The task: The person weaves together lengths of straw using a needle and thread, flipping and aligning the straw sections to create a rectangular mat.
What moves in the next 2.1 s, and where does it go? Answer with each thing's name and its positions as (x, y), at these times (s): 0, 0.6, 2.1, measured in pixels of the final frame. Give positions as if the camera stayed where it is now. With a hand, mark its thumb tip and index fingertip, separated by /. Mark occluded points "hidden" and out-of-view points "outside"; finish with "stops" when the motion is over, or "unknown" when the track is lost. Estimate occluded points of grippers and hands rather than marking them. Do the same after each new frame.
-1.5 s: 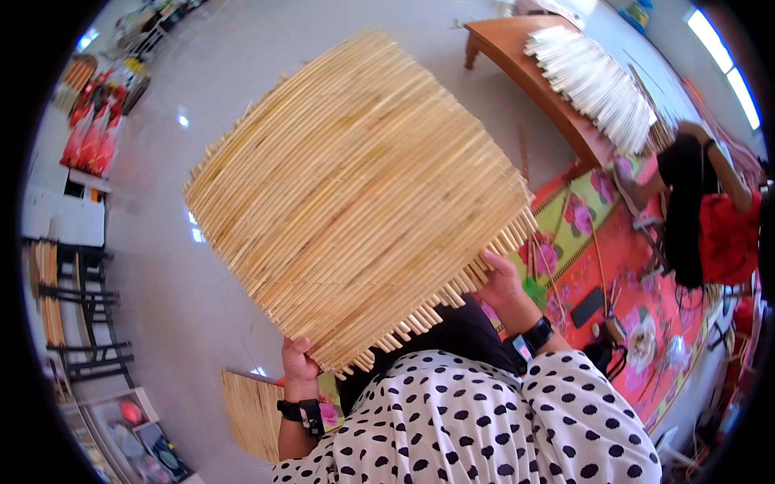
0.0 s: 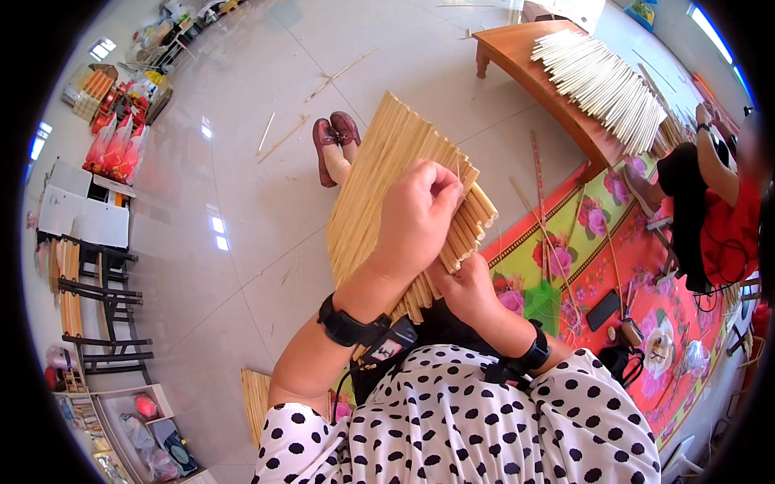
woven straw mat: (406, 218) (410, 220) (423, 227)
needle with thread: hidden (457, 200) (434, 190)
left hand: (459, 186)/(450, 184) (443, 184)/(446, 192) (407, 187)/(424, 200)
right hand: (429, 261)/(427, 251) (429, 262)/(429, 244) (476, 242)/(478, 221)

